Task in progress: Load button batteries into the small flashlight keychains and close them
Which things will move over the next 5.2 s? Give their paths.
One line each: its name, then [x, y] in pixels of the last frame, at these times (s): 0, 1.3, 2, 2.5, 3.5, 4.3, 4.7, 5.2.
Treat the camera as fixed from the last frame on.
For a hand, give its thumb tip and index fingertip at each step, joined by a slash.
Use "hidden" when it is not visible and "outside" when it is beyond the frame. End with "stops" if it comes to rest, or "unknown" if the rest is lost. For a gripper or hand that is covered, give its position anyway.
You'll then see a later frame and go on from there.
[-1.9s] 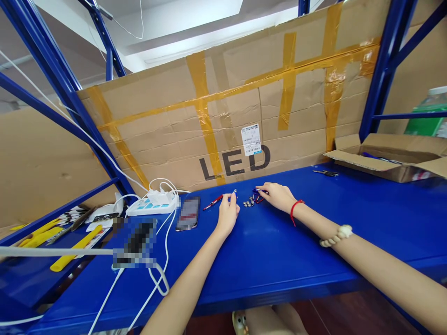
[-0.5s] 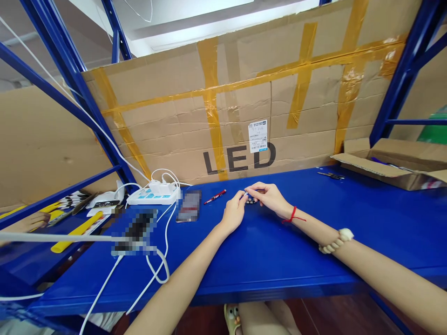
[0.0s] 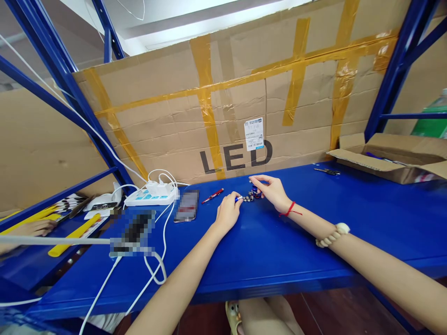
red flashlight keychain: [213, 195] [213, 195] [213, 195] [222, 192] [226, 195] [218, 194] [224, 193] [234, 190]
left hand: [241, 199]/[243, 200] [233, 202]/[240, 198] [237, 200]/[241, 198] [225, 196]/[227, 193] [222, 201]/[227, 201] [219, 195]/[223, 194] [224, 191]/[225, 184] [234, 184]/[236, 179]
right hand: [249, 179]/[249, 179] [258, 188]/[257, 190] [253, 194]/[250, 195] [254, 195]/[250, 196] [254, 194]/[249, 194] [252, 195]/[248, 195] [250, 197]/[246, 194] [242, 197]/[240, 188]

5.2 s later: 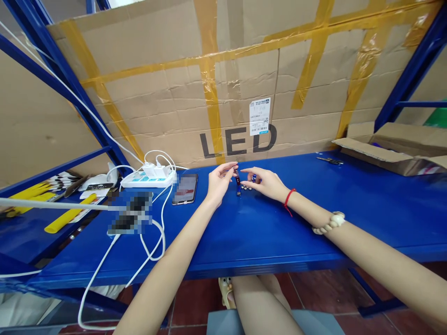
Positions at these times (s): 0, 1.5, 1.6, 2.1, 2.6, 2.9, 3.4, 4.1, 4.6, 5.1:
left hand: [236, 168]/[238, 163] [248, 180]/[250, 173] [247, 179]/[250, 173] [247, 175]/[250, 174] [238, 174]/[239, 168] [239, 177]/[240, 168] [240, 176]/[246, 171] [234, 170]/[236, 172] stops
right hand: [243, 183]/[241, 173] [247, 173]/[242, 169] [246, 174]/[240, 171] [247, 173]/[241, 168] [243, 181]/[240, 171] [243, 179]/[243, 177] [245, 181]/[246, 179] [244, 178]/[244, 177] stops

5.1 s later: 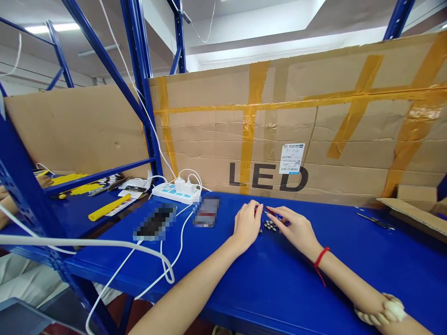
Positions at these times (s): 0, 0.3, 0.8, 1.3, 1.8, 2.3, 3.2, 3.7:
red flashlight keychain: [270, 213] [272, 214] [269, 215] [271, 220] [271, 219] [268, 223] [277, 209] [287, 208]
left hand: [260, 205]/[262, 211] [264, 206]/[266, 210] [266, 208]/[266, 212] [268, 212]/[263, 226] [263, 206]/[257, 221] [264, 207]/[258, 224] [265, 203]/[265, 221] [272, 212]/[271, 230]
right hand: [270, 216]/[265, 209] [269, 216]/[263, 208] [266, 218]/[265, 224] [267, 220]/[262, 222] [264, 221]/[258, 214] [263, 225]/[263, 231] [277, 211]/[269, 208] [283, 205]/[276, 203]

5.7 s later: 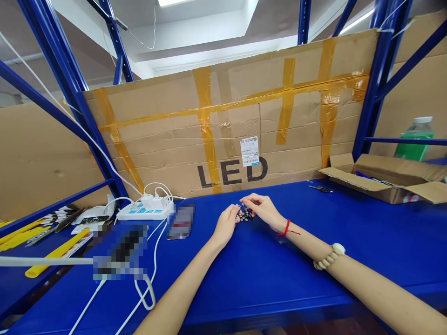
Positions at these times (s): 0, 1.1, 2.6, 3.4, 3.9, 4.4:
red flashlight keychain: [242, 205] [237, 217] hidden hidden hidden hidden
blue flashlight keychain: hidden hidden [230, 216] [220, 211] hidden hidden
left hand: [240, 204]/[242, 215] [240, 218]/[243, 218] [229, 220]/[232, 211] [221, 211]/[222, 205] [229, 207]/[233, 203] [229, 201]/[230, 210]
right hand: [242, 200]/[239, 203] [247, 196]/[245, 198] [259, 205]/[258, 204] [250, 209]/[244, 208] [240, 210]/[237, 205] [239, 210]/[235, 204]

